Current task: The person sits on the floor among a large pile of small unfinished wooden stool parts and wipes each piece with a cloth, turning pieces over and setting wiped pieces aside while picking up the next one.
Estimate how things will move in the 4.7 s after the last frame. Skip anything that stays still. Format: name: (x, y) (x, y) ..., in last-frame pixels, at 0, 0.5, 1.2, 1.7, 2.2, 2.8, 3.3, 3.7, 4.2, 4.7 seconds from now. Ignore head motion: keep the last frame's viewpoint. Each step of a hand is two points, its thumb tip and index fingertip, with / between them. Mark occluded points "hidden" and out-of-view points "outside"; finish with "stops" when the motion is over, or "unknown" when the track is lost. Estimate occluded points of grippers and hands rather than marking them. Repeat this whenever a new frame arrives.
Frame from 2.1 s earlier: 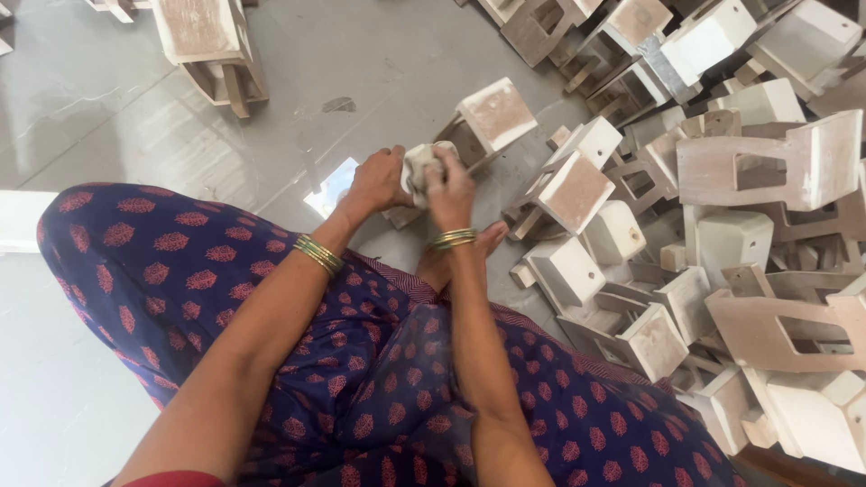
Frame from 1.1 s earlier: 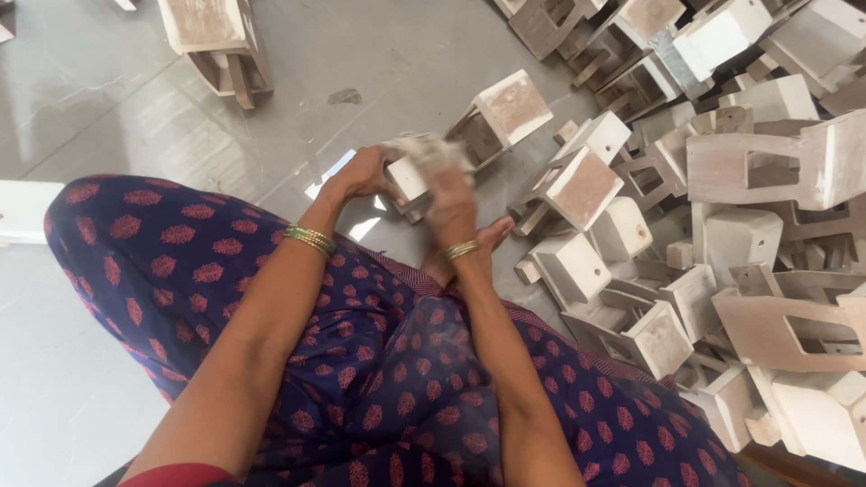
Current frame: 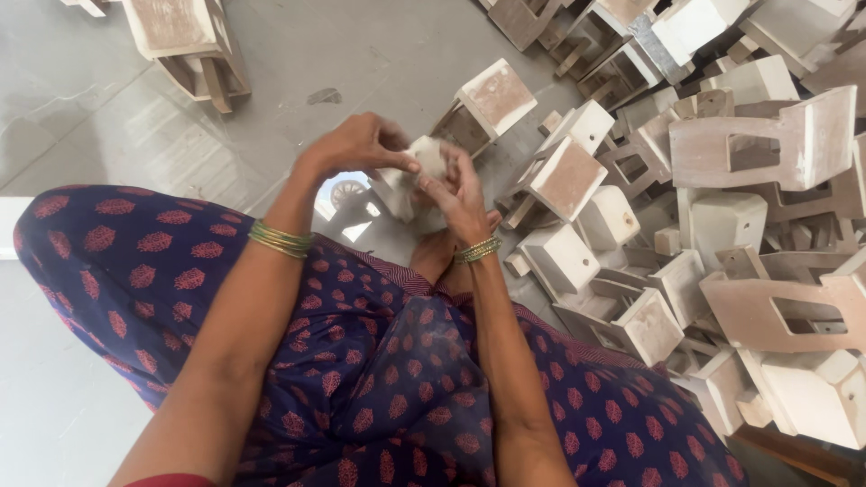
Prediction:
white and brown wooden stool part: (453, 139) (451, 137) (449, 140) (450, 137) (454, 137) (451, 139) (452, 136) (443, 157) stops
off-white wiping cloth: (426, 160) (392, 122) (397, 124) (401, 121) (397, 130) (365, 178) (294, 102) (340, 135) (349, 160) (344, 171)
left hand: (406, 177)/(404, 154) (402, 129)/(387, 133) (414, 123)/(407, 153) (418, 120)/(413, 130) (424, 137)/(405, 158) (373, 161)/(361, 171) (298, 76)/(291, 83) (354, 124)/(345, 128) (348, 138)/(342, 147) (346, 132)/(337, 141)
right hand: (420, 176)/(427, 150) (392, 205)/(430, 162) (392, 205)/(422, 163) (394, 204)/(424, 162) (396, 204)/(426, 160) (480, 124)/(527, 92) (477, 114)/(517, 86) (465, 143)/(515, 119) stops

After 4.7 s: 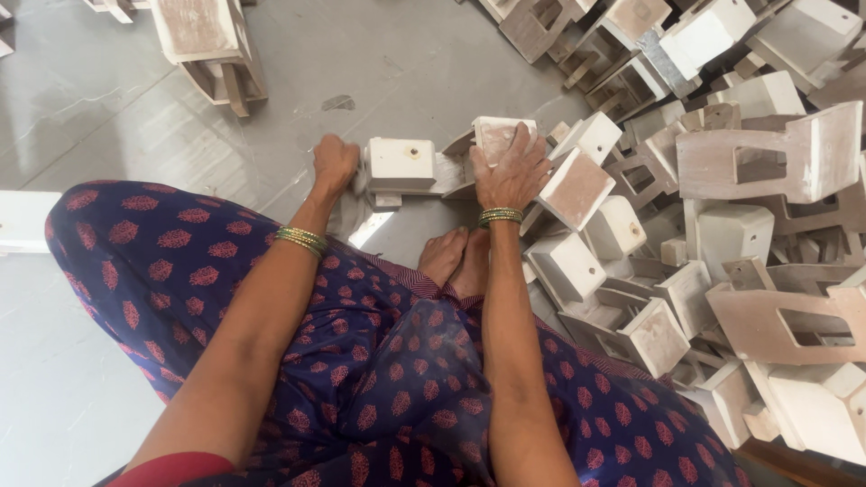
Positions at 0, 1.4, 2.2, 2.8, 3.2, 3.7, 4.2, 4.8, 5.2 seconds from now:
off-white wiping cloth: (355, 176) (398, 194) (361, 200) (443, 153) (491, 129) (482, 120) (476, 137) (461, 158) (434, 160)
left hand: (358, 139)/(349, 147) (396, 193)/(397, 192) (352, 167)/(353, 164) (431, 134)/(431, 151) (406, 192)/(401, 119) (394, 173)/(407, 123) stops
right hand: (472, 151)/(524, 124) (469, 142)/(528, 126) (468, 144)/(525, 126) (448, 149)/(451, 119) (466, 141)/(499, 111) (451, 137)/(486, 105) (445, 156)/(489, 121) (472, 165)/(464, 126) (495, 130)/(507, 112)

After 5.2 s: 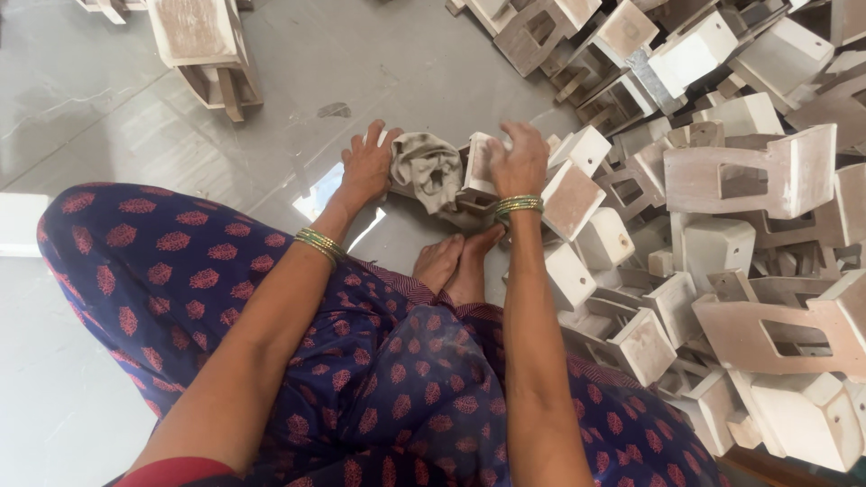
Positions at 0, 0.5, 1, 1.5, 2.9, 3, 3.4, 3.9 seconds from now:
off-white wiping cloth: (428, 168) (444, 176) (434, 208) (432, 206) hidden hidden hidden hidden
left hand: (387, 181)/(401, 130) (432, 189)/(432, 164) (440, 186)/(445, 174) (431, 192)/(426, 192) (434, 192)/(429, 193) (434, 192)/(429, 193) (435, 191)/(435, 186) (435, 194)/(436, 187)
right hand: (489, 140)/(500, 123) (491, 148)/(501, 140) stops

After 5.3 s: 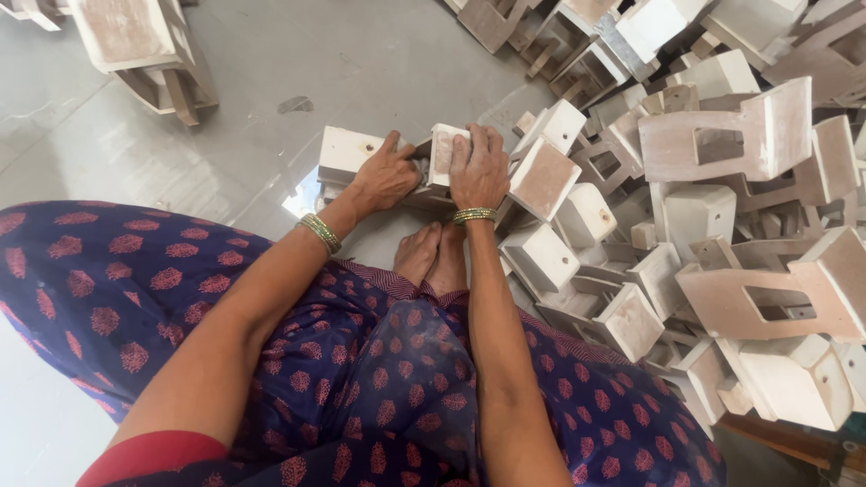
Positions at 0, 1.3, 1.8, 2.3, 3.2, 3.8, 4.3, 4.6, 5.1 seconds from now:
left hand: (405, 184)/(399, 184) (412, 179)/(410, 176) (407, 196)/(399, 182) (404, 199)/(394, 167) (401, 203)/(403, 188) (403, 180)/(398, 171) (409, 182)/(414, 175) (401, 185)/(394, 165) (404, 175)/(399, 165)

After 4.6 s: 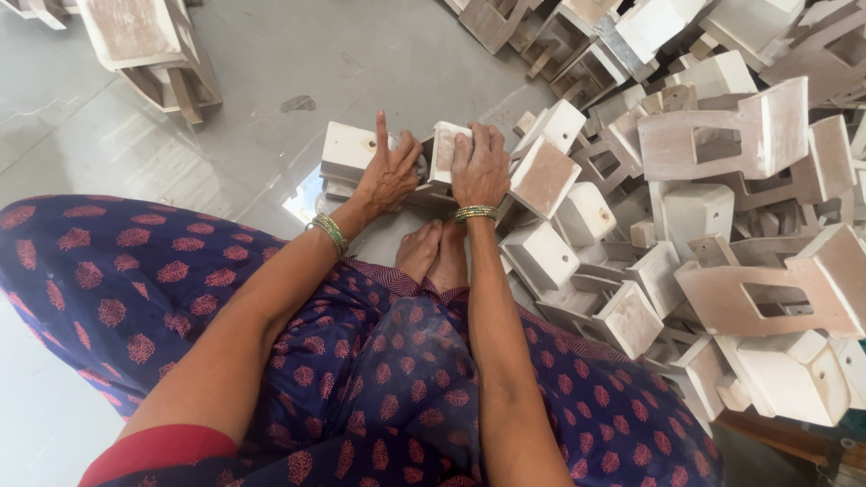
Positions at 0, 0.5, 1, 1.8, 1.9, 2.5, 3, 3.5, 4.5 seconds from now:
off-white wiping cloth: (421, 166) (417, 157) (422, 167) hidden hidden hidden hidden (407, 156) (401, 139)
left hand: (403, 184)/(395, 164) (405, 174)/(400, 164) (407, 176)/(402, 170) (400, 184)/(396, 178) (398, 184)/(392, 181) (391, 209)/(387, 203) (395, 221)/(384, 201) (395, 166)/(411, 130) (404, 131)/(406, 124)

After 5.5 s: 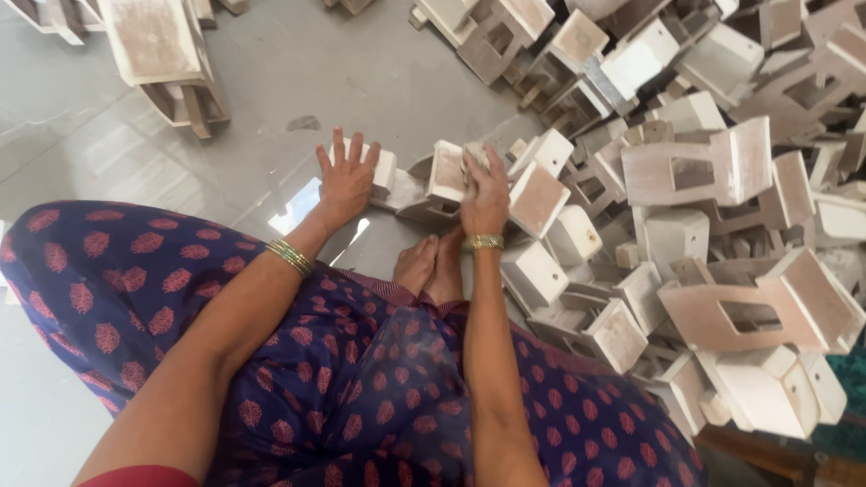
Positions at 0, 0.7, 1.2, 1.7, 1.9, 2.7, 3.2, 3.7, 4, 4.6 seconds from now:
white and brown wooden stool part: (414, 187) (395, 177) (549, 180) (616, 227) (616, 231) (609, 237) stops
off-white wiping cloth: (476, 158) (443, 160) (619, 196) (673, 271) (672, 274) (661, 298) (623, 279) (602, 278) (598, 276) (448, 210)
white and brown wooden stool part: outside outside outside outside outside outside outside outside (251, 170) (311, 175)
left hand: (364, 176)/(374, 141) (350, 179)/(365, 137) (360, 113)/(325, 45) (359, 123)/(347, 87) (359, 128)/(348, 98) (53, 70)/outside (60, 219)/outside (164, 230)/(148, 212) (227, 252)/(241, 239) outside/(7, 29)
right hand: (469, 177)/(465, 152) (419, 208)/(429, 129) (561, 216)/(629, 169) (620, 257)/(685, 256) (616, 259)/(685, 259) (637, 284)/(672, 285) (601, 269)/(631, 263) (580, 272)/(602, 264) (573, 270)/(598, 262) (435, 218)/(445, 193)

